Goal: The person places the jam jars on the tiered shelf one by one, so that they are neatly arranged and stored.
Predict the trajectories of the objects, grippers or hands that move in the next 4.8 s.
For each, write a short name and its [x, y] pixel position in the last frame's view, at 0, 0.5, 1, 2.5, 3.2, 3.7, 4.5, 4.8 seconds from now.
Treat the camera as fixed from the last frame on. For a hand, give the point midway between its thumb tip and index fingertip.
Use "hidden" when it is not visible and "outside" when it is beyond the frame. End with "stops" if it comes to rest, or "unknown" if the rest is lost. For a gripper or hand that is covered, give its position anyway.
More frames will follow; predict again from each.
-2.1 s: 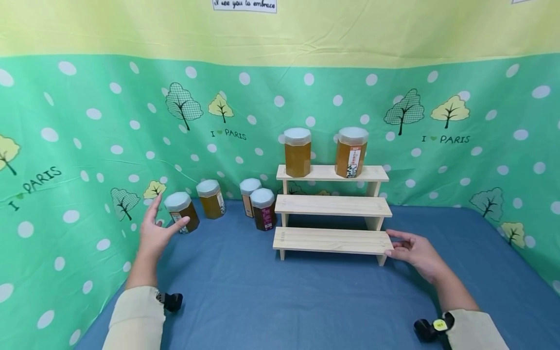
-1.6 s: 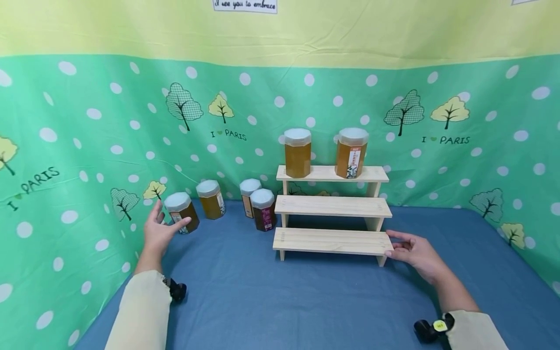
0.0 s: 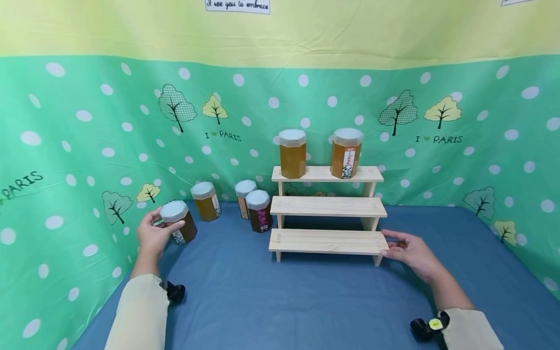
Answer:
dark amber jam jar with white label: [178, 222] [184, 227] [189, 230] [208, 230] [222, 225] [234, 220] [259, 213] [267, 209]
left hand: [166, 214] [171, 219] [175, 221] [197, 219] [212, 215] [224, 210] [250, 202] [259, 197]

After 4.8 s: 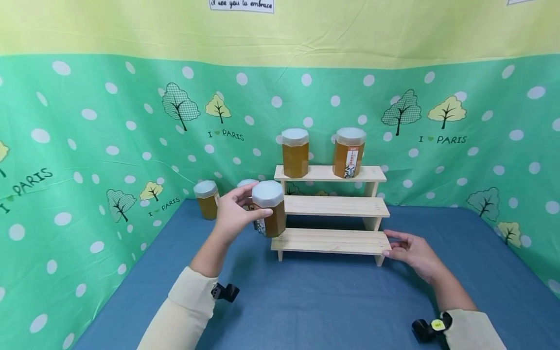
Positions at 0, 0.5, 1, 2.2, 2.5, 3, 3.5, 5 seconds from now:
dark amber jam jar with white label: [270, 208] [284, 202] [304, 201] [339, 195] [344, 194] [349, 190] stops
left hand: [262, 196] [279, 188] [300, 187] [338, 181] [342, 180] [348, 177] [350, 175] [317, 192]

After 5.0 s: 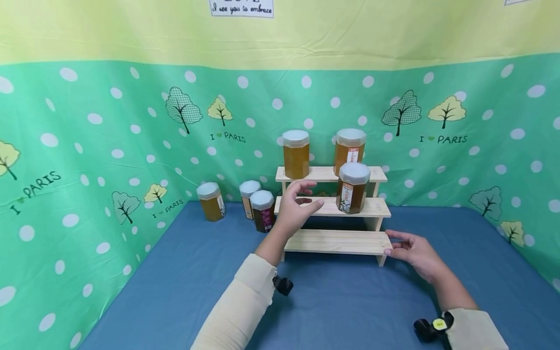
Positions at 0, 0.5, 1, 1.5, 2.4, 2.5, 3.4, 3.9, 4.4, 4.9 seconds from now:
left hand: [318, 192] [298, 198] [278, 199] [259, 200] [232, 199] [230, 199] [207, 198] [205, 194] [203, 193] [201, 190]

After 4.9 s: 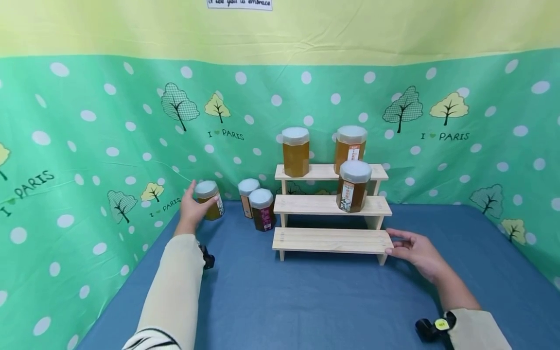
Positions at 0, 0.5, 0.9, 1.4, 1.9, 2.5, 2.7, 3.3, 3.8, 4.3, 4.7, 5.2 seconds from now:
golden jam jar with white label: [209, 199] [209, 200] [210, 203] [212, 209] [214, 212] [217, 216] [218, 218] [222, 223] [223, 223] [227, 221] [232, 217] [239, 211]
left hand: [199, 189] [197, 190] [198, 194] [200, 200] [203, 202] [205, 206] [206, 207] [210, 212] [213, 212] [217, 209] [222, 205] [229, 198]

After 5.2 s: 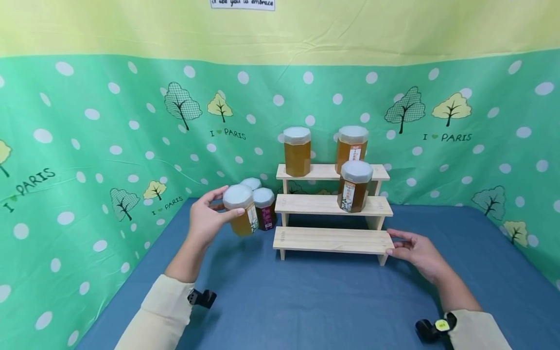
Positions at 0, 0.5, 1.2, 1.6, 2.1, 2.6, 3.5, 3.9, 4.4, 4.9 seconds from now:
golden jam jar with white label: [241, 210] [251, 203] [268, 195] [277, 191] [284, 189] [291, 187] [296, 185] stops
left hand: [231, 197] [241, 189] [260, 181] [270, 175] [277, 173] [285, 171] [288, 169] [279, 181] [267, 190] [253, 200]

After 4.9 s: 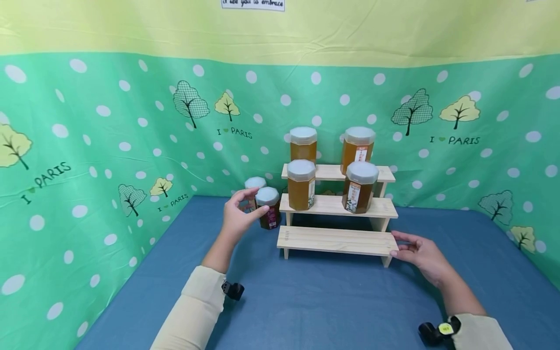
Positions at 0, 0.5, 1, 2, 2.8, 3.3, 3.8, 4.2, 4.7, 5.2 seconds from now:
left hand: [259, 199] [252, 202] [255, 202] [260, 200] [258, 204] [257, 206] stops

